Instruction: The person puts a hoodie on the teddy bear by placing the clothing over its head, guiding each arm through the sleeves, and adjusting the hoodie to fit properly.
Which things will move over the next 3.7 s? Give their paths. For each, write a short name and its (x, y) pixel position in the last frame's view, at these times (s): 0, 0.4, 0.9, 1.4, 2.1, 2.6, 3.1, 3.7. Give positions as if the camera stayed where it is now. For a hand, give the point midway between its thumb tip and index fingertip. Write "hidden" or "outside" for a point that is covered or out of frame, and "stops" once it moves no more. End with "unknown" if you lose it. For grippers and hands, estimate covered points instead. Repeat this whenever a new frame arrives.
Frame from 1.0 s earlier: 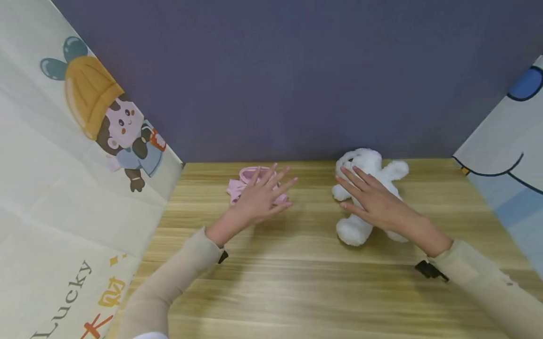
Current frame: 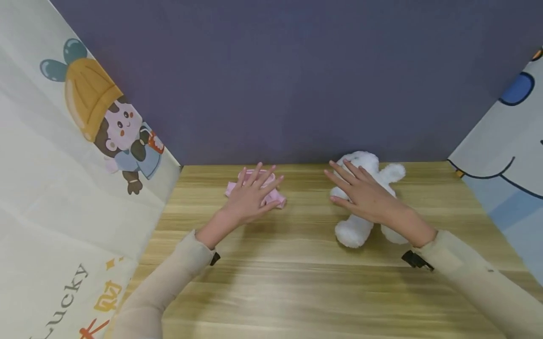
small pink hoodie: (255, 187) (255, 187) (255, 187) (254, 193) (255, 192) (257, 190) (266, 185) (310, 153)
left hand: (283, 190) (267, 196) (249, 198) (246, 196) (245, 199) (246, 200) (246, 199) (275, 165)
right hand: (332, 185) (313, 197) (276, 207) (257, 199) (265, 202) (261, 196) (271, 190) (301, 150)

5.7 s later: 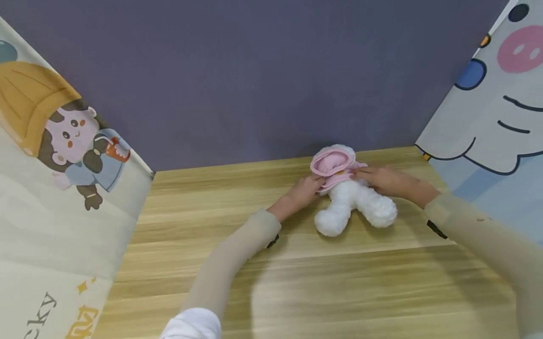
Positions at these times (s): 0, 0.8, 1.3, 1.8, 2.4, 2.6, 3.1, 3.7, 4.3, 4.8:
small pink hoodie: (336, 169) (302, 179) (281, 159) (280, 152) (277, 151) (276, 147) (261, 121) (263, 146) (265, 146) (269, 148)
white teddy bear: (350, 195) (312, 204) (293, 180) (291, 173) (286, 176) (286, 176) (286, 176) (286, 176) (280, 187) (285, 187)
left hand: (326, 189) (290, 201) (275, 178) (273, 168) (274, 168) (266, 160) (246, 117) (249, 154) (258, 167) (263, 171)
right hand: (367, 181) (329, 194) (308, 172) (304, 160) (296, 152) (294, 144) (277, 107) (280, 144) (280, 145) (287, 155)

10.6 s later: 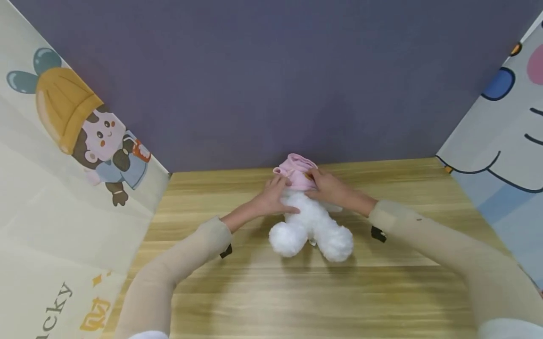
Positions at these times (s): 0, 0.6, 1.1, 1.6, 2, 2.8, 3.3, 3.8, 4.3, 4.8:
left hand: (297, 197) (292, 185) (292, 189) (294, 184) (293, 183) (293, 186) (292, 184) (293, 187) (295, 182) (292, 182)

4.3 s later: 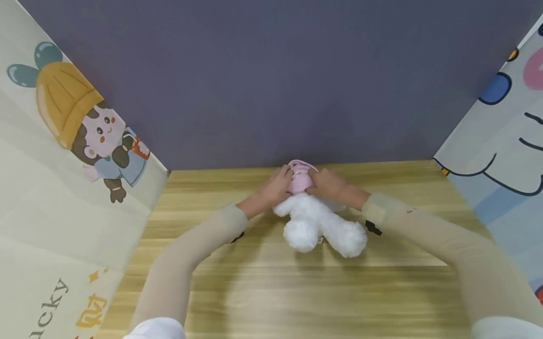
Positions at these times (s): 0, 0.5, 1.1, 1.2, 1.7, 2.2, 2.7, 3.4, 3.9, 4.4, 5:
small pink hoodie: (300, 177) (299, 178) (302, 175) (303, 176) (305, 165) (297, 162) (298, 165) (307, 169) (293, 165) (299, 164) (289, 164)
white teddy bear: (312, 211) (302, 211) (300, 210) (300, 210) (304, 199) (302, 199) (305, 199) (300, 201) (294, 197) (299, 198) (298, 198)
left hand: (293, 182) (290, 182) (303, 181) (303, 181) (302, 167) (305, 168) (301, 171) (305, 167) (292, 166) (296, 169) (291, 185)
right hand: (312, 185) (311, 184) (313, 188) (312, 190) (320, 169) (305, 162) (312, 165) (323, 180) (311, 166) (323, 169) (312, 170)

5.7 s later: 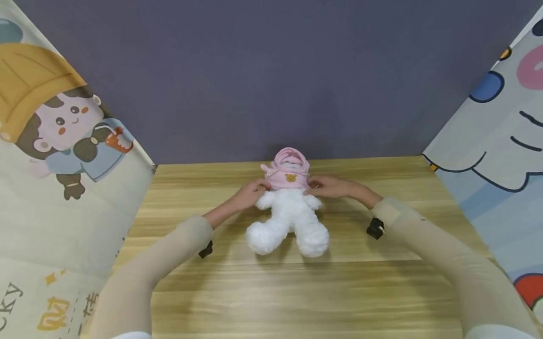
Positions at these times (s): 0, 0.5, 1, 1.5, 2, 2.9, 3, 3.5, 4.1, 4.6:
small pink hoodie: (288, 172) (288, 173) (298, 171) (298, 171) (296, 172) (273, 192) (272, 200) (266, 214) stops
white teddy bear: (289, 207) (288, 206) (292, 202) (289, 201) (288, 203) (267, 229) (265, 232) (257, 245) (260, 248) (265, 246)
left hand: (270, 190) (271, 181) (279, 176) (280, 170) (277, 176) (262, 211) (261, 217) (251, 230) (261, 231) (260, 236)
right hand: (309, 192) (309, 193) (312, 193) (312, 196) (309, 194) (289, 212) (288, 218) (283, 232) (277, 223) (289, 224)

